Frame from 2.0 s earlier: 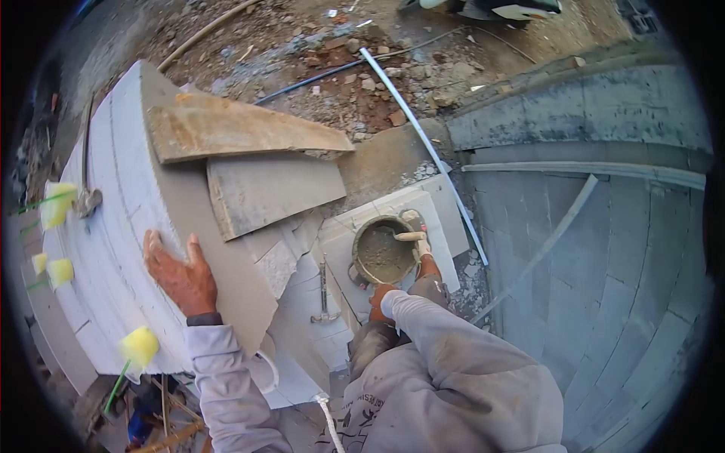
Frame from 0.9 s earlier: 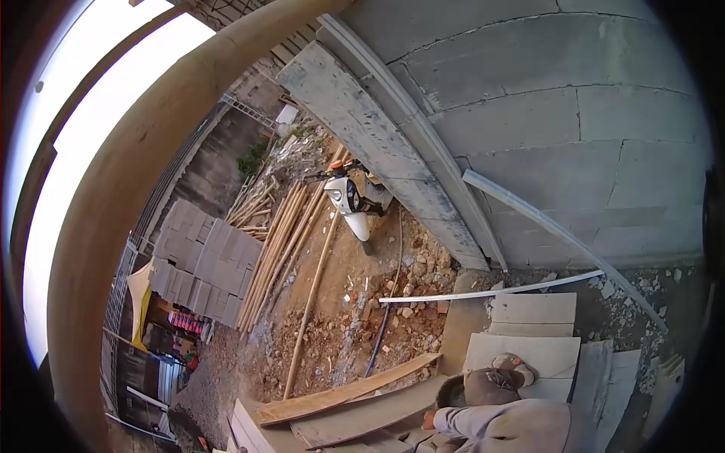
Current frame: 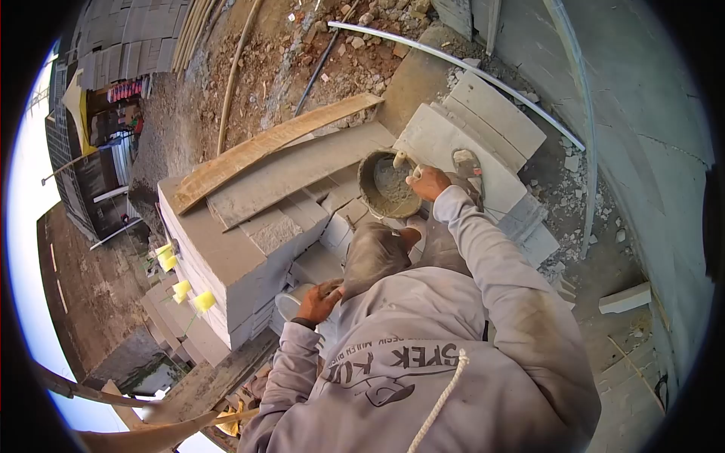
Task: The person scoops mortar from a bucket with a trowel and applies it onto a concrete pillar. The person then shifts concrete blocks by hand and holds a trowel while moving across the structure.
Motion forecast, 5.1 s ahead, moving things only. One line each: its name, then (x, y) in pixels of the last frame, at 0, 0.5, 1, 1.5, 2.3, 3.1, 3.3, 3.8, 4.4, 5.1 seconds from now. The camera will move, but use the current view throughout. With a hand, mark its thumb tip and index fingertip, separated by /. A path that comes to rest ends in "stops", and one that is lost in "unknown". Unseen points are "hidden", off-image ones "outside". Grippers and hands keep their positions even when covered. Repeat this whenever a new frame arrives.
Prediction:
mortar bucket with rope handle: (391, 183) (380, 179) (343, 181) (256, 154) (225, 118) (238, 138) (236, 142) (243, 154) (245, 153) hidden
trowel with wooden handle: (398, 163) (387, 162) (348, 166) (264, 143) (235, 117) (248, 120) (246, 123) (302, 123) (290, 118) hidden
left hand: (343, 291)/(340, 283) (191, 210)/(183, 206) (187, 223)/(170, 216) (186, 223)/(169, 220) (202, 198)/(196, 203) (225, 196)/(247, 170) (232, 201)/(250, 176) (238, 202)/(258, 194) (236, 209)/(257, 193) unknown
right hand: (407, 181)/(417, 174) (405, 218)/(405, 209) (353, 198)/(362, 194) (258, 174)/(280, 164) (209, 148)/(241, 140) (252, 210)/(247, 193) (251, 203)/(241, 189) (300, 122)/(309, 113) (301, 111)/(297, 99) unknown

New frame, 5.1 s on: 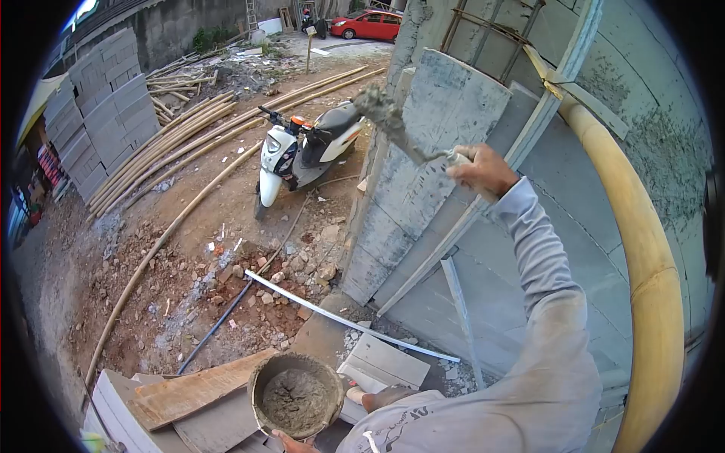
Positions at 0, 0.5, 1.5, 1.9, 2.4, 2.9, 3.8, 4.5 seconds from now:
mortar bucket with rope handle: hidden hidden (298, 403) (300, 396) (297, 387) (303, 387) (304, 395) (302, 389)
trowel with wooden handle: (421, 156) (427, 165) (318, 391) (325, 382) (406, 223) (471, 91) (336, 392) (332, 364)
right hand: (452, 172)/(455, 172) (443, 179)/(448, 179) (334, 385)/(327, 380) (347, 379)/(336, 372) (438, 232)/(438, 222) (486, 102)/(488, 110) (351, 390)/(344, 383) (361, 361)/(350, 349)

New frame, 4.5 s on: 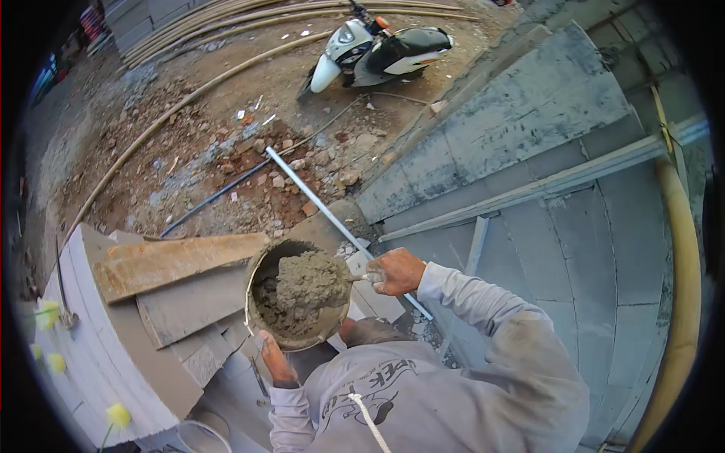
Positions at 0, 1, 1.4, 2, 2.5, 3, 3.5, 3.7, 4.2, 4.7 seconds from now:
mortar bucket with rope handle: (297, 294) (309, 283) (309, 291) (292, 300) (295, 299) (303, 284) (312, 280) (315, 281) (314, 277) (311, 293)
trowel with wooden handle: (347, 279) (540, 115) (344, 248) (310, 294) (318, 301) (376, 253) (616, 71) (635, 90) (385, 240) (339, 271)
left hand: (261, 333)/(275, 324) (267, 309)/(277, 306) (284, 322)/(298, 330) (280, 337)/(296, 350) (261, 335)/(286, 343) (258, 317)/(276, 310) (262, 302)/(277, 303) (266, 299)/(279, 303) (274, 303)/(293, 315) (293, 320)/(307, 332)
right hand: (381, 287)/(372, 269) (558, 143)/(559, 138) (363, 254)/(366, 249) (327, 297)/(328, 292) (343, 303)/(334, 293) (413, 259)/(410, 244) (624, 91)/(621, 98) (638, 105)/(633, 110) (417, 243)/(410, 230) (349, 275)/(358, 275)

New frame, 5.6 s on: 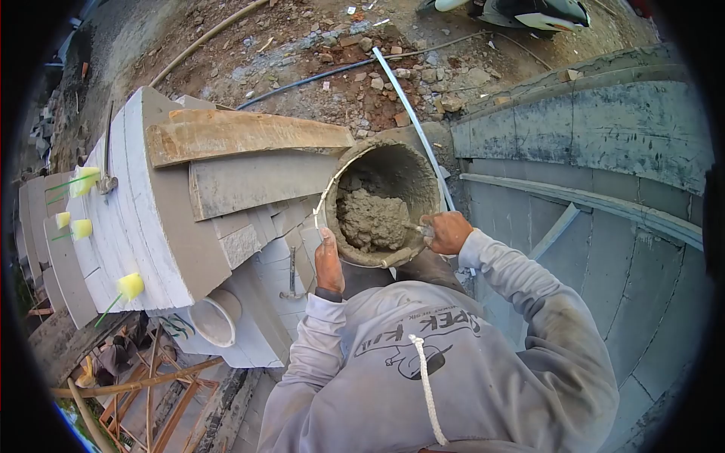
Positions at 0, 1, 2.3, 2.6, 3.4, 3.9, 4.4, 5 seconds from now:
mortar bucket with rope handle: (381, 204) (399, 191) (371, 205) (387, 216) (376, 202) (381, 188) (387, 190) (393, 201)
trowel with wooden handle: (408, 226) hidden (391, 205) (417, 186) (410, 218) (670, 192) hidden (423, 168)
left hand: (321, 230)/(341, 244) (332, 192)/(347, 190) (321, 235)/(342, 242) (354, 246)/(359, 266) (313, 232)/(331, 225) (312, 208)/(328, 197) (318, 199)/(333, 194) (355, 213)/(361, 234)

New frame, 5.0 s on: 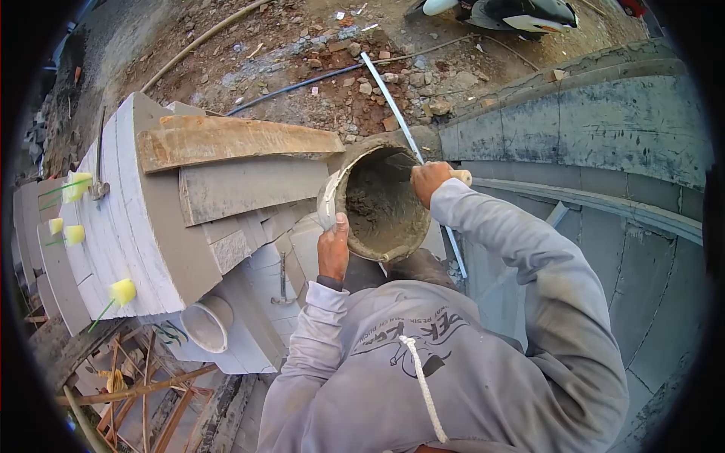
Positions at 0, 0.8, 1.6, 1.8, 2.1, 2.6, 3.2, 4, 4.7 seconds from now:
mortar bucket with rope handle: (378, 203) (356, 216) (354, 217) (351, 212) (362, 202) (412, 180) (445, 196) (415, 206) (371, 214)
trowel with wooden handle: (409, 170) (368, 175) (368, 236) (377, 227) (414, 217) hidden hidden hidden (402, 193)
left hand: (341, 215)/(348, 236) (346, 261)/(336, 271) (331, 271)/(332, 263) (319, 258)/(323, 248) (313, 247)/(315, 237) (351, 215)/(348, 209) (396, 223)/(395, 213) (368, 232)/(367, 224) (356, 241)/(354, 237)
right hand: (418, 183)/(422, 180) (379, 184)/(384, 182) (395, 251)/(399, 246) (401, 245)/(397, 233) (436, 247)/(431, 222) unknown

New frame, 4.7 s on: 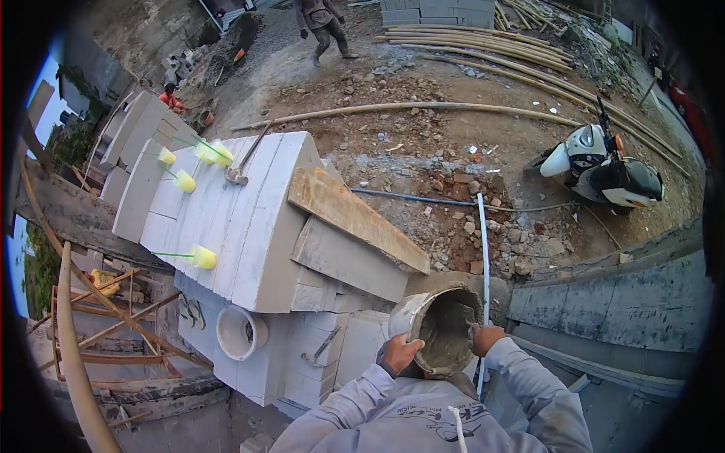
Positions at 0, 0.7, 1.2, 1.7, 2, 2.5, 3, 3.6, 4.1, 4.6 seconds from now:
mortar bucket with rope handle: (438, 330) (438, 333) (433, 335) (440, 334) (434, 341) (435, 335) (441, 339) (447, 335) (448, 338) (450, 344)
trowel with wooden handle: (467, 325) (453, 309) (426, 329) (451, 307) (424, 347) (425, 338) (447, 326) (453, 330) (473, 317) (459, 346)
left hand: (418, 343)/(418, 340) (410, 355)/(409, 336) (402, 362)/(404, 345) (406, 357)/(406, 339) (402, 364)/(403, 347) (403, 359)/(405, 340) (407, 356)/(407, 339) (417, 353)/(415, 339) (426, 346)/(420, 347) (412, 343)/(412, 356)
right hand: (473, 344)/(478, 333) (463, 340)/(459, 336) (436, 361)/(436, 353) (455, 338)/(458, 331) (434, 371)/(436, 365) (437, 362)/(437, 352) (465, 345)/(468, 341) (462, 356)/(465, 352) (476, 330)/(479, 331) (472, 350)/(478, 355)

